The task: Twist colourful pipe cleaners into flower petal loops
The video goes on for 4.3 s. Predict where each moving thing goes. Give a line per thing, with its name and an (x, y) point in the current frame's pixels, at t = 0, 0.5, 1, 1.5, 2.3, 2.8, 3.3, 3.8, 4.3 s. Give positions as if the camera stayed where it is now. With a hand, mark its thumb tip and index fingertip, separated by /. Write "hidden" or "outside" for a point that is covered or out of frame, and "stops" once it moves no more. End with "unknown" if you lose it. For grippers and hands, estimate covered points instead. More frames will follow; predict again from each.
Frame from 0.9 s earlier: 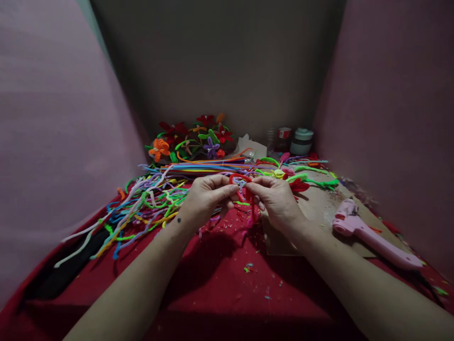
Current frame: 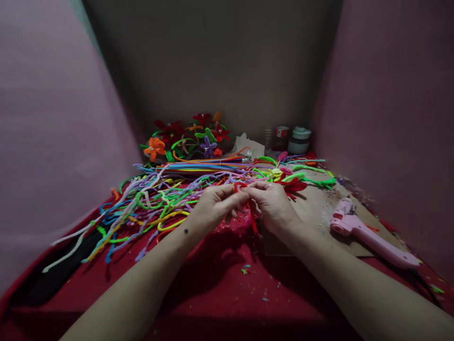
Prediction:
red pipe cleaner: (241, 189) (240, 192) (244, 188) (247, 189) (239, 176) (241, 177) (244, 190) (246, 190) (245, 194)
left hand: (246, 194)/(244, 206) (247, 198)/(236, 197) (251, 206)/(246, 195) (245, 203)/(243, 200) (237, 189)/(234, 192) (241, 192)/(242, 187) (244, 198)/(239, 200) (238, 198)/(234, 200) (245, 204)/(240, 211)
right hand: (242, 191)/(246, 195) (239, 190)/(244, 195) (245, 185)/(250, 188) (246, 184)/(253, 187) (244, 180)/(249, 184) (240, 187)/(243, 194) (241, 182)/(240, 186) (246, 179)/(247, 186) (245, 179)/(246, 193)

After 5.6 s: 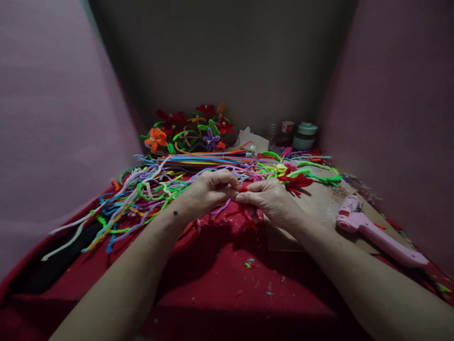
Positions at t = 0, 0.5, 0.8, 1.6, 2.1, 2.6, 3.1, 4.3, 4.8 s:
left hand: (241, 194)/(238, 197) (243, 190)/(237, 196) (240, 185)/(237, 188) (240, 189)/(243, 192) (238, 190)/(238, 195) (237, 178)/(236, 184) (234, 190)/(236, 193) (241, 184)/(240, 186) (236, 194)/(236, 201)
right hand: (233, 197)/(248, 208) (234, 203)/(241, 211) (235, 199)/(245, 210) (235, 201)/(244, 208) (236, 202)/(247, 211) (235, 201)/(246, 210) (232, 205)/(249, 211) (236, 198)/(240, 207) (241, 190)/(248, 198)

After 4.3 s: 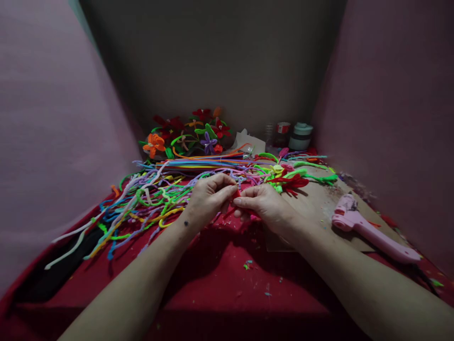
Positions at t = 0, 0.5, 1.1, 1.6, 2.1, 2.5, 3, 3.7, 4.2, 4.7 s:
red pipe cleaner: (238, 194) (242, 186) (245, 180) (245, 184) (248, 183) (250, 183) (248, 186) (250, 185) (247, 180) (239, 189)
left hand: (238, 188)/(236, 190) (233, 198)/(233, 204) (248, 194)/(244, 196) (244, 190)/(241, 186) (240, 194)/(244, 196) (241, 190)/(239, 196) (239, 197)/(239, 201) (243, 198)/(243, 209) (239, 197)/(241, 205) (239, 187)/(242, 187)
right hand: (232, 202)/(237, 211) (238, 194)/(245, 201) (243, 185)/(245, 188) (242, 188)/(243, 189) (245, 189)/(248, 192) (244, 189)/(246, 193) (244, 192)/(251, 196) (241, 189)/(245, 195) (240, 188)/(242, 191) (235, 202)/(238, 207)

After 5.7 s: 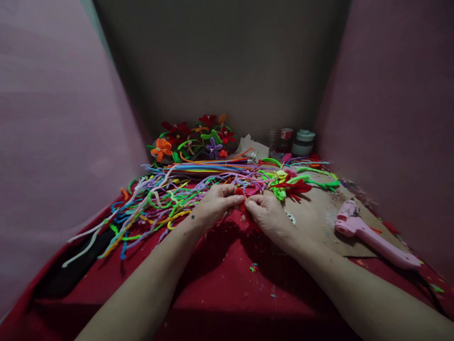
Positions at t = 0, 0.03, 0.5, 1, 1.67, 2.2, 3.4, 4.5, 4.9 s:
red pipe cleaner: (243, 197) (243, 197) (243, 202) (247, 203) (248, 197) (257, 189) (299, 183) hidden hidden
left hand: (247, 198)/(244, 202) (248, 199)/(244, 203) (248, 196)/(244, 199) (247, 196)/(248, 199) (245, 188)/(241, 189) (256, 203)/(248, 212) (295, 188)/(288, 186) (201, 207)/(205, 196) (203, 195)/(208, 196)
right hand: (246, 204)/(249, 217) (247, 203)/(249, 218) (244, 201)/(247, 214) (242, 207)/(247, 215) (244, 200)/(249, 208) (251, 190)/(251, 192) (227, 247)/(228, 255) (231, 253)/(244, 256) (231, 254)/(242, 257)

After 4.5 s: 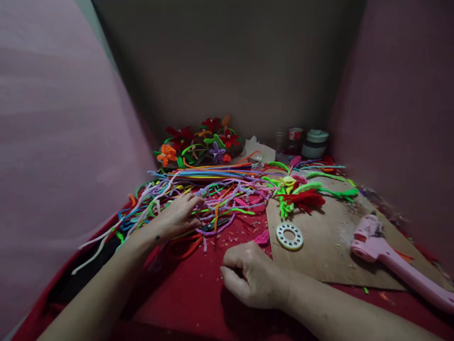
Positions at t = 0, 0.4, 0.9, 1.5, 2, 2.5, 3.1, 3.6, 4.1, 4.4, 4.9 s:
pink pipe cleaner petal: (242, 203) (242, 203) (244, 193) (275, 211) (267, 221) (267, 221) (267, 221) hidden hidden hidden hidden
pink pipe cleaner petal: (258, 207) (258, 207) (258, 207) (259, 201) (259, 197) (258, 206) (259, 210) hidden hidden hidden hidden
pink pipe cleaner petal: (299, 180) (299, 180) (299, 180) (299, 180) (299, 180) (299, 180) (299, 180) (299, 180) (299, 160) (311, 165) (300, 151)
left hand: (202, 218)/(206, 205) (203, 206)/(209, 205) (240, 198)/(240, 201) (270, 215)/(267, 218) (257, 199)/(258, 200) (251, 209)/(245, 216) (251, 215)/(252, 218) (291, 174)/(294, 176) (295, 155)/(294, 156) (304, 161)/(301, 162) (298, 143)/(300, 146)
right hand: (228, 275)/(242, 282) (228, 275)/(240, 282) (223, 288)/(230, 296) (220, 287)/(228, 294) (219, 285)/(226, 291) (218, 284)/(225, 290) (218, 286)/(224, 290) (212, 287)/(217, 286) (219, 282)/(224, 286) (211, 283)/(220, 282) (213, 286)/(220, 284)

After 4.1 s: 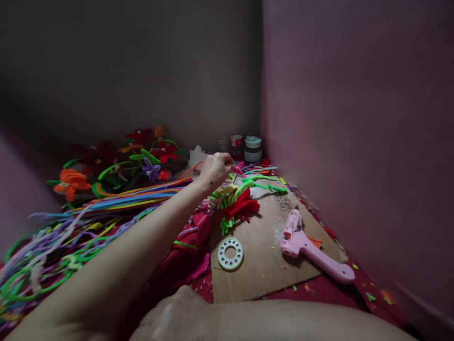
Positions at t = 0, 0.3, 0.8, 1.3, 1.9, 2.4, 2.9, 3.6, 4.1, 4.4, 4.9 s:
pink pipe cleaner petal: (236, 170) (244, 176) (228, 165) (204, 237) hidden hidden hidden hidden hidden hidden hidden
left hand: (232, 166)/(232, 166) (236, 174)/(237, 174) (224, 157)/(228, 160) (220, 214)/(224, 214) (237, 208)/(236, 209) (212, 226)/(212, 226) unknown

